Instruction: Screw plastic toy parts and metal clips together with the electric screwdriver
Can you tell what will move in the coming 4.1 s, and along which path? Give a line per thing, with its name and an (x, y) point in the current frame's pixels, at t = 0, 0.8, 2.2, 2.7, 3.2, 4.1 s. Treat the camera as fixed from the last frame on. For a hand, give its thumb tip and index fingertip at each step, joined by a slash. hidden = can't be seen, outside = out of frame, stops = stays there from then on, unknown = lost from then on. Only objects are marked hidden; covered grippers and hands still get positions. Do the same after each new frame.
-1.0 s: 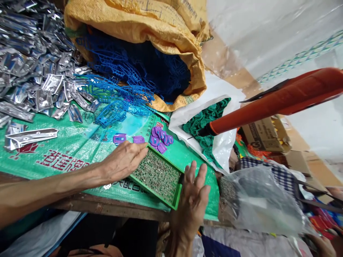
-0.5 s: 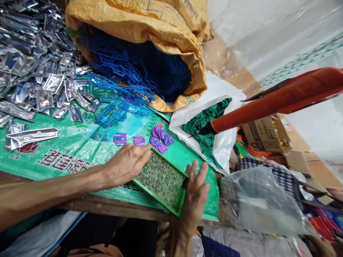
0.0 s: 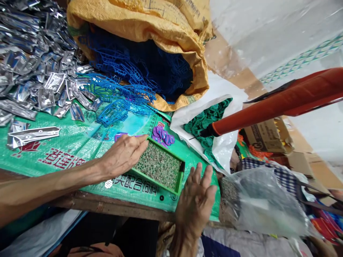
green tray of small screws: (158, 165) (160, 177) (166, 173) (171, 173) (171, 180) (170, 187)
left hand: (149, 144)/(149, 151) (149, 146)/(149, 156) (155, 149)/(152, 134) (153, 146)/(150, 131) (154, 153)/(152, 137) (147, 160)/(144, 145)
right hand: (211, 183)/(206, 166) (205, 182)/(201, 163) (191, 182)/(186, 169) (202, 187)/(187, 172) (199, 186)/(184, 173) (201, 191)/(183, 174)

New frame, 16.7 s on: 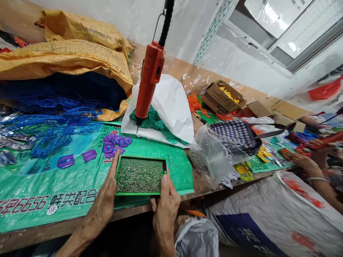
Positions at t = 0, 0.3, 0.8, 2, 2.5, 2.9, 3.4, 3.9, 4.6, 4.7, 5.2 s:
green tray of small screws: (140, 176) (142, 173) (146, 169) (136, 183) (135, 183) (143, 180) (150, 179) (150, 178) (146, 179) (148, 178) (149, 178)
left hand: (114, 174)/(118, 152) (110, 171)/(117, 151) (102, 169)/(112, 149) (100, 169)/(109, 153) (104, 170)/(111, 154) (104, 169)/(113, 155) (106, 170)/(117, 156) (106, 171)/(119, 157) (107, 173)/(121, 158) stops
right hand: (169, 174)/(165, 168) (170, 173)/(164, 169) (169, 170)/(160, 171) (163, 171)/(156, 184) (164, 173)/(154, 174) (167, 174)/(161, 170) (171, 175)/(166, 170) (171, 175)/(166, 171) (171, 177)/(165, 173) stops

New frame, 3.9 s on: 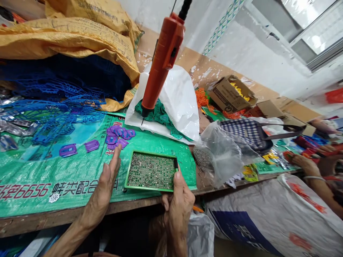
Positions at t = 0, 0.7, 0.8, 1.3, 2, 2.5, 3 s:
left hand: (108, 163)/(121, 149) (109, 164)/(123, 150) (110, 165)/(123, 150) (111, 166)/(122, 149) (113, 165)/(122, 148) (115, 165)/(123, 147) unknown

